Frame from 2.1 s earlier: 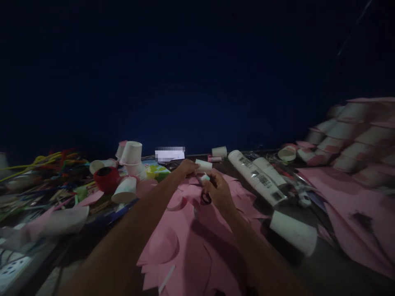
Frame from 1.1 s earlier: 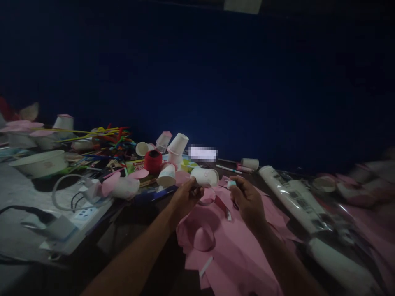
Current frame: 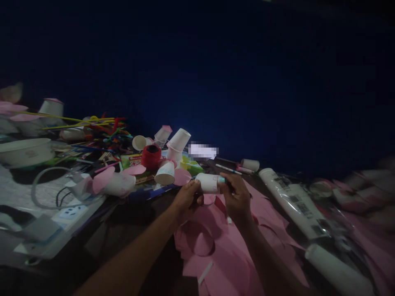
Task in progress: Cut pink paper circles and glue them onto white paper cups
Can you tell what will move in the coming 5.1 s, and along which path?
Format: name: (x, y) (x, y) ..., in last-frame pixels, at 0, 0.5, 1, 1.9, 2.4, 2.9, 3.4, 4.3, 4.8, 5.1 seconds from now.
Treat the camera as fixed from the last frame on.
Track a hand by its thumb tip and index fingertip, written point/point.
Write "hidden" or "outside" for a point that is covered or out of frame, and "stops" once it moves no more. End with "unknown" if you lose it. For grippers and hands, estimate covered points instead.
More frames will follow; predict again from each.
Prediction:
white paper cup: (207, 183) (208, 184) (208, 181) (202, 181) (201, 181) (202, 185) (201, 181) (196, 175) stops
small glue bottle with teal end: (221, 180) (225, 180) (220, 182) (210, 186) (209, 186) (216, 186) (224, 179) (223, 184) stops
left hand: (202, 180)/(202, 185) (201, 179)/(201, 185) (199, 177)/(199, 184) (195, 178)/(195, 182) (190, 177)/(190, 182) (192, 180)/(193, 184) (192, 177)/(191, 181) (185, 175)/(185, 178) (186, 175)/(188, 176) (187, 176)/(188, 176)

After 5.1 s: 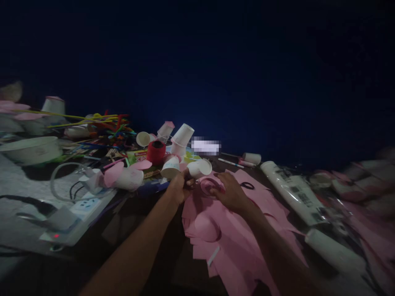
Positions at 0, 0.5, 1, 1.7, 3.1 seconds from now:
pink paper cone: (207, 228) (203, 223) (220, 201) (213, 173) (212, 171)
left hand: (191, 170)/(192, 169) (191, 170)/(193, 169) (191, 169)/(193, 170) (198, 174)/(200, 175) (200, 173)/(202, 178)
right hand: (211, 191)/(211, 177) (210, 234)/(200, 223) (221, 204)/(216, 194) (215, 180)/(212, 170) (205, 181)/(227, 155)

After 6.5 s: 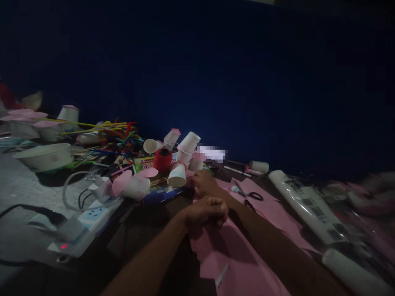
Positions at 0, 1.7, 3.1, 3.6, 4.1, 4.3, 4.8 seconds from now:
pink paper circle: (191, 178) (210, 183) (211, 185) (210, 186) (214, 187) stops
black-handled scissors: (248, 198) (248, 198) (248, 198) (249, 197) (249, 198) (250, 200) (257, 185)
left hand: (228, 205)/(223, 218) (211, 181)/(209, 183) (212, 182)/(212, 184) (211, 183)/(210, 184) (210, 179)/(211, 188) (207, 178)/(210, 191) (208, 176)/(210, 187)
right hand: (194, 186)/(192, 184) (250, 191)/(246, 189) (263, 174)/(257, 173) (255, 202)/(252, 195) (252, 203)/(250, 194) (253, 204)/(250, 201) (251, 192)/(246, 182)

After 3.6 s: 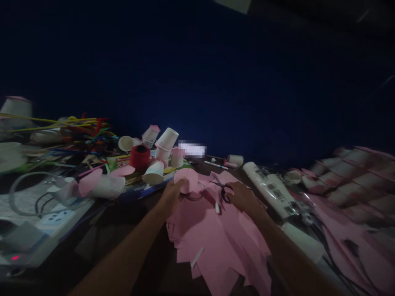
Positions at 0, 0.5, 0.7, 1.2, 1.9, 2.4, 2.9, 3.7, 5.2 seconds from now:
pink paper circle: (186, 180) (189, 180) (190, 181) (189, 179) (191, 177) (202, 190) (204, 205) (203, 191) (196, 180)
black-handled scissors: (223, 188) (224, 189) (224, 190) (227, 176) (224, 181) (222, 188) (228, 192) stops
left hand: (188, 178)/(188, 178) (186, 173)/(188, 183) (183, 173)/(187, 185) (184, 171)/(186, 182) (193, 183)/(191, 185) (202, 191)/(198, 188) (205, 202)/(206, 191) (200, 192)/(199, 192) (199, 185)/(198, 192)
right hand: (228, 192)/(226, 186) (227, 193)/(225, 186) (227, 193)/(225, 191) (223, 183)/(220, 175) (219, 187)/(218, 179) (224, 190)/(224, 189) (224, 186)/(222, 182) (213, 191)/(214, 193) (220, 183)/(220, 179)

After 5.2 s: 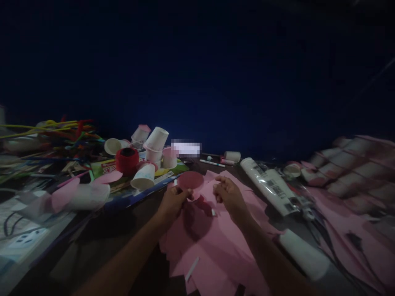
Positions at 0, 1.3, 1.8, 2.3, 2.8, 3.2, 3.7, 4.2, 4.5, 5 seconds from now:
small glue bottle with teal end: (210, 159) (217, 153) (202, 191) (208, 188) (201, 205) (196, 221) (197, 232) (198, 244) (193, 225) (201, 219)
pink paper circle: (190, 183) (185, 181) (190, 185) (198, 191) (193, 214) (193, 226) (191, 231) (193, 229) (192, 230) (188, 233)
left hand: (193, 189)/(192, 196) (187, 187)/(186, 194) (191, 191)/(190, 197) (198, 197)/(197, 206) (191, 198)/(191, 201) (189, 210)/(190, 211) (190, 212)/(190, 213) stops
right hand: (215, 185)/(216, 180) (215, 152)/(215, 151) (201, 193)/(202, 185) (208, 189)/(205, 185) (202, 204)/(198, 203) (200, 224)/(192, 221) (202, 229)/(200, 231) (208, 244)/(204, 248) (200, 226)/(196, 224) (198, 236)/(196, 239)

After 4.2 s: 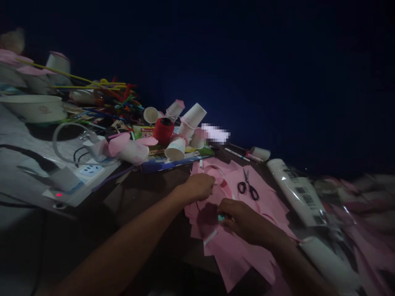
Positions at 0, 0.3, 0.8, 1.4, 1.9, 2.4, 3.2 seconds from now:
small glue bottle with teal end: (221, 217) (221, 199) (231, 196) (243, 193) (245, 172) (241, 176) hidden
pink paper circle: (212, 205) (211, 205) (207, 206) (214, 204) (217, 194) (220, 195) (228, 172)
left hand: (211, 191)/(211, 189) (210, 192)/(211, 189) (211, 191)/(211, 189) (210, 191)/(212, 190) (218, 181)/(214, 182) (221, 179)/(216, 181) (225, 178)/(221, 180)
right hand: (228, 220)/(224, 222) (226, 202)/(222, 200) (219, 211)/(218, 213) (242, 196)/(239, 189) (244, 171)/(243, 170) (248, 172)/(239, 173) (242, 178)/(239, 175)

